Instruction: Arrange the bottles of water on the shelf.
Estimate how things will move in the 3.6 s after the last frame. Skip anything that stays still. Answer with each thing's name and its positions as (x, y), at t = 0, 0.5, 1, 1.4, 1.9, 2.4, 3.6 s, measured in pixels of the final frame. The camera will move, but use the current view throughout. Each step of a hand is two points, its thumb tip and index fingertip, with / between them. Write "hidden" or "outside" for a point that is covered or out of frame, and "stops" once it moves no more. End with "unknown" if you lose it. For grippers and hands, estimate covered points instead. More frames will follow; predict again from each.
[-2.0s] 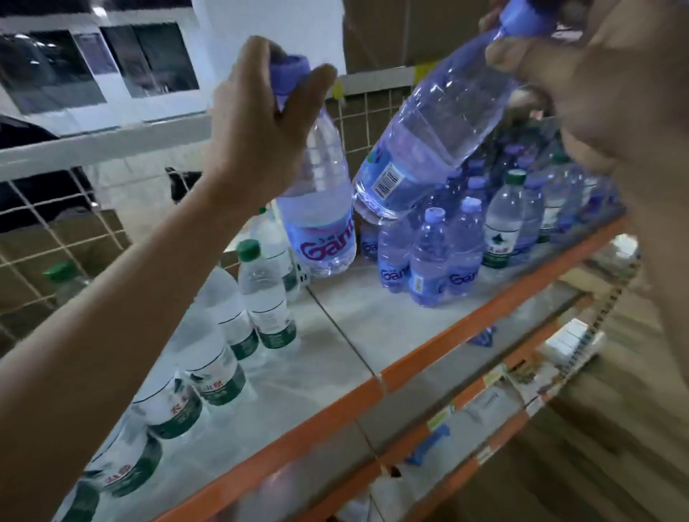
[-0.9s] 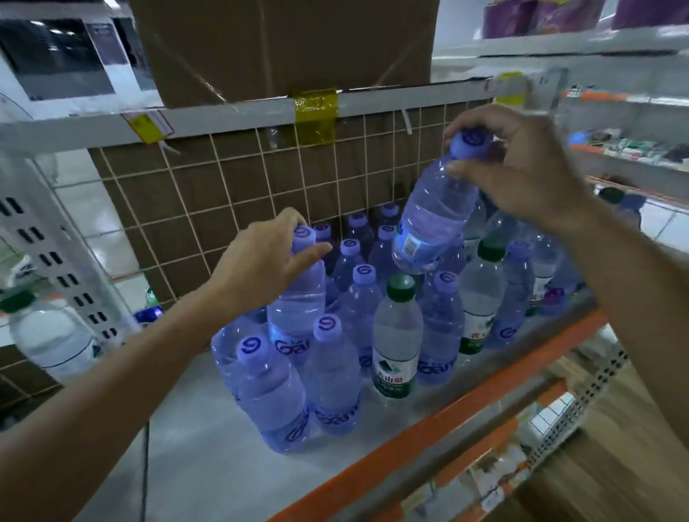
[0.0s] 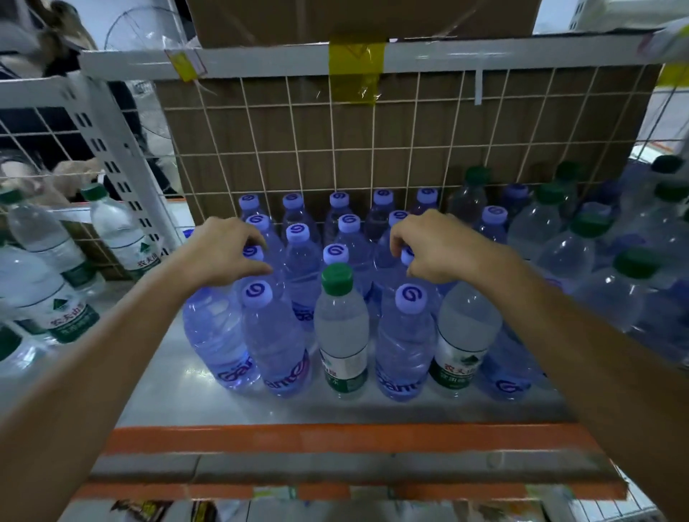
green-capped water bottle: (342, 332) (342, 332) (347, 345) (297, 387) outside outside outside
green-capped water bottle: (465, 334) (465, 334) (462, 335) (472, 370) outside outside outside
left hand: (275, 262)/(264, 247) (371, 241)/(375, 263) (375, 284)/(361, 293) (306, 308)/(291, 325) outside outside outside
right hand: (413, 259)/(396, 254) (437, 256)/(426, 242) (436, 277)/(451, 282) (434, 275)/(457, 297) outside outside outside

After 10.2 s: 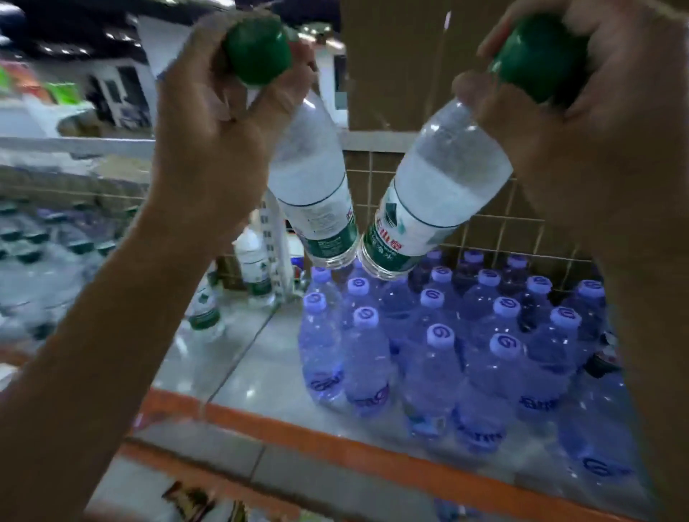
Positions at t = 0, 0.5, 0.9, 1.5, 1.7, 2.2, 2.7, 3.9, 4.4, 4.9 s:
green-capped water bottle: (343, 242) (40, 281) outside outside outside outside outside outside outside hidden
green-capped water bottle: (405, 262) (115, 273) outside outside outside outside outside outside outside hidden
purple-capped Ganten water bottle: hidden hidden hidden (50, 222) (50, 222) (50, 222) (50, 222) (44, 220) (24, 199) outside
purple-capped Ganten water bottle: hidden hidden hidden (68, 230) (68, 230) (68, 230) (68, 230) (63, 236) (19, 195) hidden

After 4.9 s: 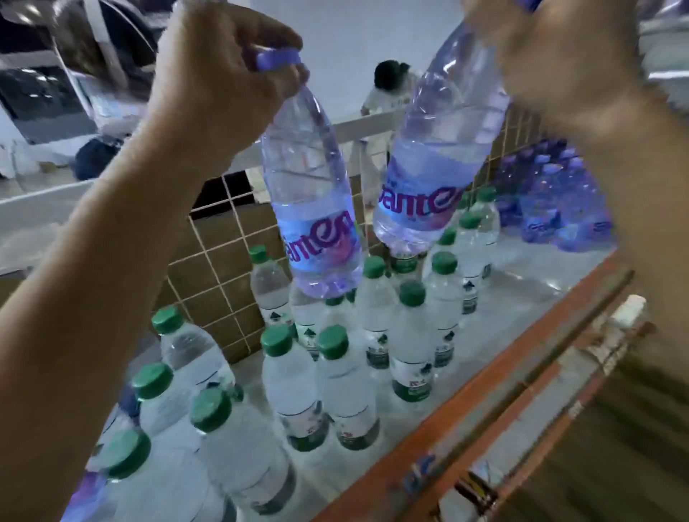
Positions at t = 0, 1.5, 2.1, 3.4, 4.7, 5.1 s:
purple-capped Ganten water bottle: (309, 188) (665, 69) (656, 72) (589, 131) hidden hidden
purple-capped Ganten water bottle: hidden outside (660, 98) (612, 143) (612, 143) hidden
left hand: (310, 57)/(305, 37) (679, 17)/(669, 8) (650, 34)/(640, 28) (584, 126)/(574, 121) unknown

